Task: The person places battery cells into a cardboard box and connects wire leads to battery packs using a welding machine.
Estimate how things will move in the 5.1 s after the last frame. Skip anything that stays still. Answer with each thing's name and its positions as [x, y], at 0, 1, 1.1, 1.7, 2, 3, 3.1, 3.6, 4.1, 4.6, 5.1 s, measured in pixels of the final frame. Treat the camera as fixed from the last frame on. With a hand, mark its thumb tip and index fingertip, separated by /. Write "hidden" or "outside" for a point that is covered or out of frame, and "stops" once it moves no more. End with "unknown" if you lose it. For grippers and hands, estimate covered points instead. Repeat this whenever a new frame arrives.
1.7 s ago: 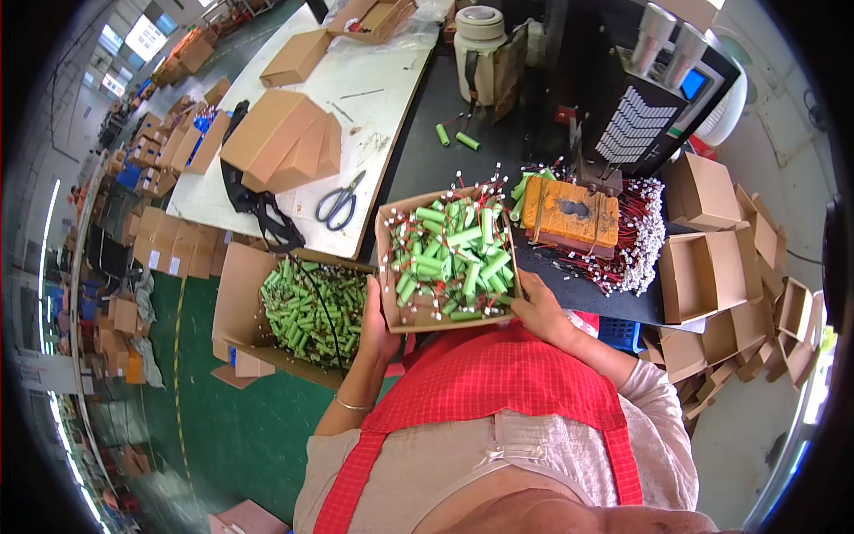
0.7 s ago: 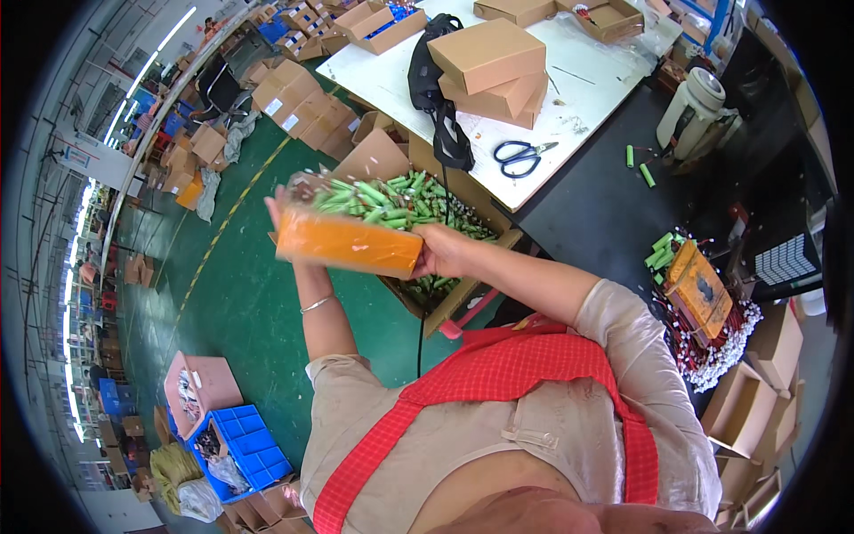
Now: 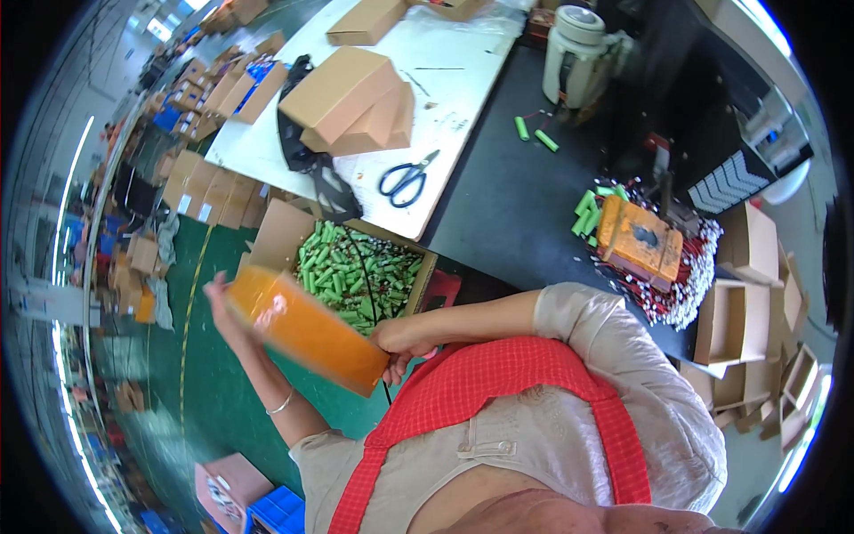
shallow cardboard tray: [307, 330] [471, 209] [473, 201] [474, 194] [467, 201] [513, 214] stops
green battery with wire lead: [546, 140] [546, 153] [565, 169] hidden hidden hidden hidden hidden hidden hidden hidden
small bunch of wired green batteries: [584, 214] [584, 214] [584, 214] [584, 220] [554, 171] [524, 233] stops
green battery with wire lead: hidden [622, 197] [622, 197] [622, 197] [622, 197] [622, 197] [622, 197] [609, 178] [559, 157] stops
green battery with wire lead: hidden hidden hidden hidden hidden hidden hidden [615, 194] [615, 194] [605, 179] [596, 165]
left hand: [210, 287]/[229, 273] [555, 159]/[547, 151] [578, 189]/[571, 172] [591, 204]/[600, 188] [547, 140]/[547, 143] [600, 187]/[613, 176] [604, 201]/[621, 190] [601, 192]/[600, 178] [585, 199]/[586, 197] [598, 211]/[605, 194] [595, 178]/[600, 177]
right hand: [365, 358]/[365, 371] [551, 268]/[544, 237] [554, 267]/[551, 231] [551, 265]/[548, 229] [551, 267]/[549, 229] [559, 277]/[569, 255] [559, 279]/[569, 257] [555, 281]/[561, 256] stops

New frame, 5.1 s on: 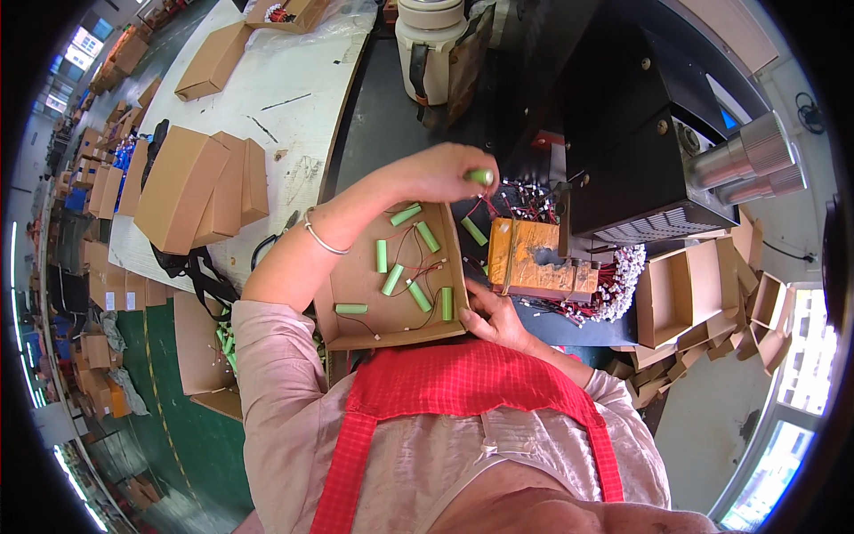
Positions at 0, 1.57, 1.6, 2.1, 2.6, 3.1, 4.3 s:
shallow cardboard tray: [390, 274] [387, 272] [388, 269] [386, 265] [382, 261] [383, 249] [403, 253]
empty open cardboard box: [683, 290] [683, 290] [683, 290] [683, 290] [683, 290] [683, 290] [759, 396]
green battery with wire lead: [474, 231] [474, 231] [474, 231] [470, 263] [465, 293] [461, 320] hidden
left hand: [480, 194]/[487, 190] [469, 179]/[474, 167] [471, 183]/[477, 167] [414, 324]/[416, 308] [374, 338]/[373, 327] [357, 325]/[355, 314] [656, 316]/[662, 299]
right hand: [462, 315]/[463, 278] [466, 317]/[466, 282] [466, 314]/[466, 281] [483, 279]/[487, 279] [476, 282]/[481, 278] [461, 332]/[457, 325] [751, 343]/[766, 342]

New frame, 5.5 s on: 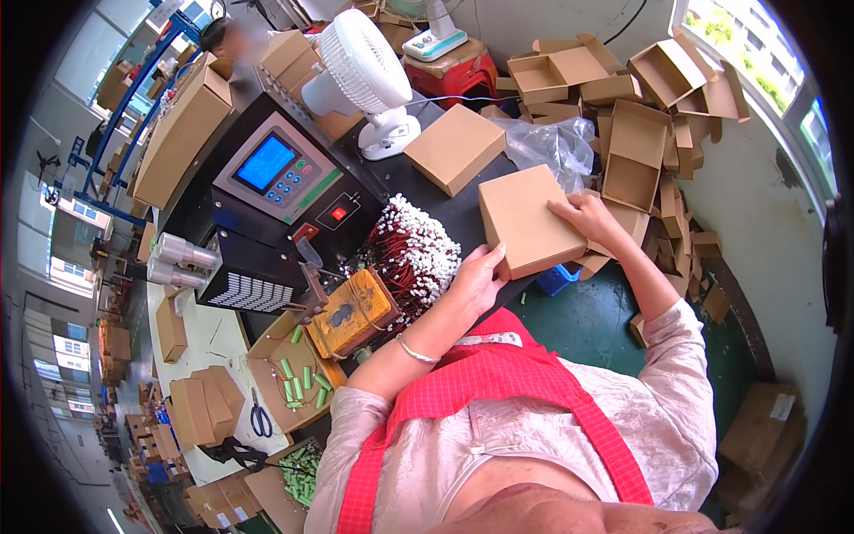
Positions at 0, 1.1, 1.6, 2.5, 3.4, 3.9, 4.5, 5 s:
cardboard box of green cells: [531, 220] [491, 209] [500, 214] stops
handful of green battery cells: hidden hidden hidden hidden [503, 216] [484, 244] [464, 345] [411, 352]
left hand: [502, 241]/[507, 238] [521, 269]/[521, 237] [503, 330]/[510, 324] [504, 329]/[508, 323] [504, 235]/[482, 190] [499, 225]/[508, 217] [482, 356]/[486, 338] [432, 352]/[429, 342]
right hand: [556, 204]/[562, 210] [522, 220]/[519, 196] [497, 251]/[483, 242] [502, 246]/[479, 237] [499, 229]/[492, 212] [490, 272]/[458, 223] [398, 262]/[394, 255] [380, 244]/[386, 245]

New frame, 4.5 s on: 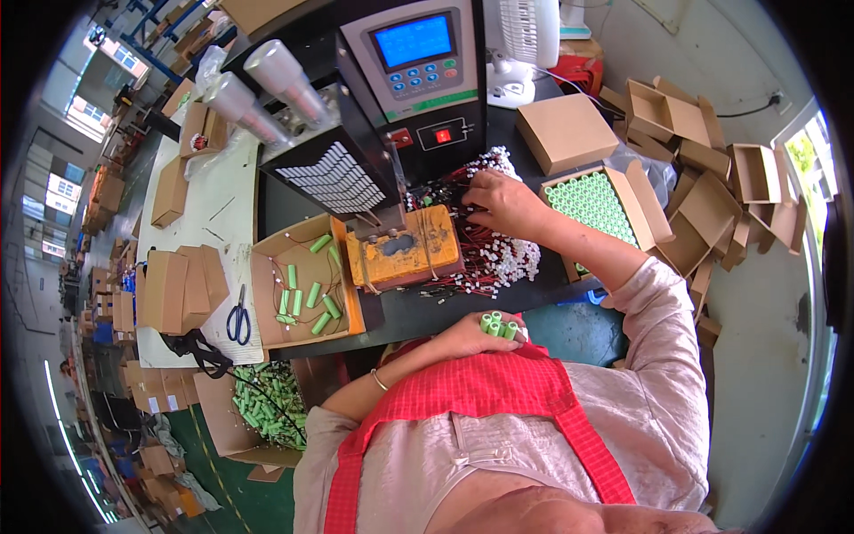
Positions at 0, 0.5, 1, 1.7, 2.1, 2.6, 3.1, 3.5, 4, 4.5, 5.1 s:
handful of green battery cells: [499, 326] [451, 312] [394, 243] [394, 239] [365, 247] [373, 240] [384, 246] [384, 244] [391, 247] [392, 247] [344, 262]
red and black wire lead: hidden [482, 189] [417, 236] [415, 231] [416, 250] [407, 267] [415, 241] [407, 300] [418, 239] [420, 237] hidden
left hand: [514, 343]/[522, 327] [475, 323]/[474, 310] [406, 245]/[397, 232] [406, 243]/[394, 231] [390, 255]/[390, 242] [392, 240]/[389, 233] [403, 244]/[393, 231] [401, 242]/[390, 232] [404, 243]/[393, 235] [409, 240]/[395, 235] [355, 259]/[355, 250]
right hand: [473, 214]/[471, 205] [482, 190]/[481, 193] [422, 233]/[426, 241] [424, 231]/[420, 239] [425, 251]/[426, 251] [427, 273]/[422, 264] [422, 247]/[429, 241] [415, 293]/[424, 298] [423, 243]/[431, 249] [426, 241]/[433, 248] [513, 195]/[521, 191]

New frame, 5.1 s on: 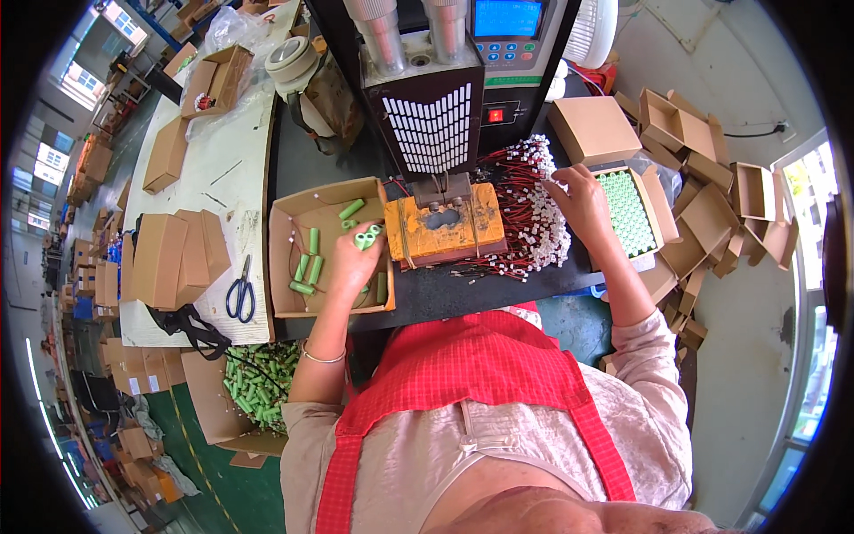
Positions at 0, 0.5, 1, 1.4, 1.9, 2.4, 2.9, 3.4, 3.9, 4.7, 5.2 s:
handful of green battery cells: [367, 236] [366, 238] [431, 237] [431, 223] [434, 221] [404, 234] [428, 225] [352, 226] [350, 254] [454, 237] [438, 235]
red and black wire lead: hidden [569, 200] [488, 262] [468, 213] [461, 210] [454, 260] [454, 216] hidden hidden hidden hidden
red and black wire lead: hidden hidden hidden hidden hidden hidden hidden hidden hidden [515, 191] [475, 230]
left hand: [380, 234]/[379, 224] [393, 233]/[392, 217] [463, 241]/[458, 224] [452, 225]/[440, 211] [451, 219]/[442, 212] [430, 245]/[432, 221] [442, 223]/[433, 210] [372, 222]/[368, 209] [369, 256]/[362, 237] [481, 242]/[480, 225] [464, 237]/[460, 222]
right hand: [550, 184]/[557, 181] [577, 204]/[583, 209] [508, 277]/[506, 269] [479, 213]/[477, 223] [463, 206]/[463, 216] [472, 262]/[469, 252] [459, 220]/[461, 225] [538, 176]/[536, 170] [513, 218]/[518, 213] [520, 201]/[516, 201] [487, 231]/[488, 232]

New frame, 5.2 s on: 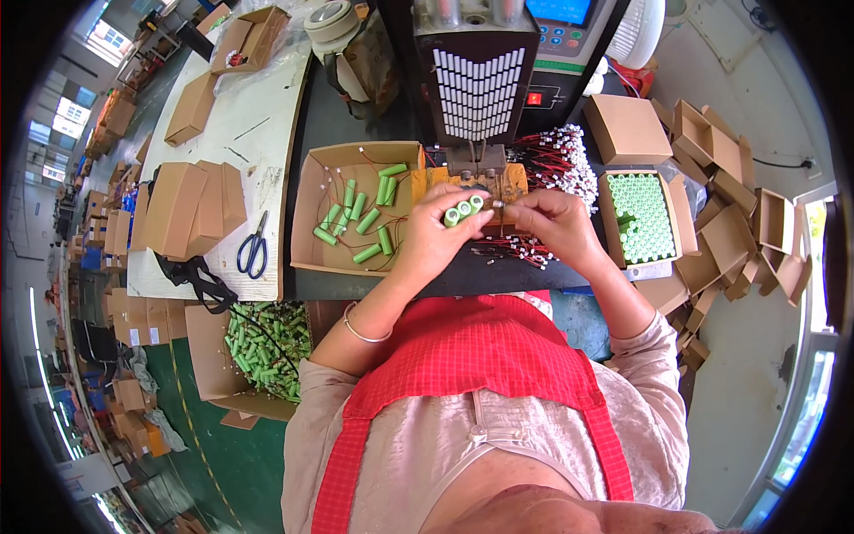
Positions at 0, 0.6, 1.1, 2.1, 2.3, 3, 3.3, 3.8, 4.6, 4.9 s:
handful of green battery cells: [463, 210] [460, 194] [437, 200] [348, 194] [342, 202] [464, 208] [465, 210] [464, 195] [452, 193] [460, 192]
red and black wire lead: [500, 210] [487, 188] [486, 201] hidden hidden hidden hidden hidden hidden hidden
red and black wire lead: hidden hidden hidden hidden hidden [536, 234] [504, 229] [494, 200] [487, 199] [484, 190]
left hand: [489, 215]/[486, 199] [475, 196]/[467, 188] [465, 213]/[465, 198] [372, 194]/[371, 179] [353, 207]/[345, 189] [492, 215]/[490, 194] [492, 214]/[491, 196] [479, 199]/[472, 183] [469, 203]/[464, 184] [471, 195]/[467, 181]
right hand: [513, 212]/[513, 213] [489, 189]/[488, 190] [504, 207]/[501, 209] [554, 193]/[552, 189] [547, 206]/[553, 204] [551, 236]/[548, 239] [509, 224]/[507, 217] [495, 196]/[492, 198] [501, 197]/[497, 208] [493, 187]/[492, 203]

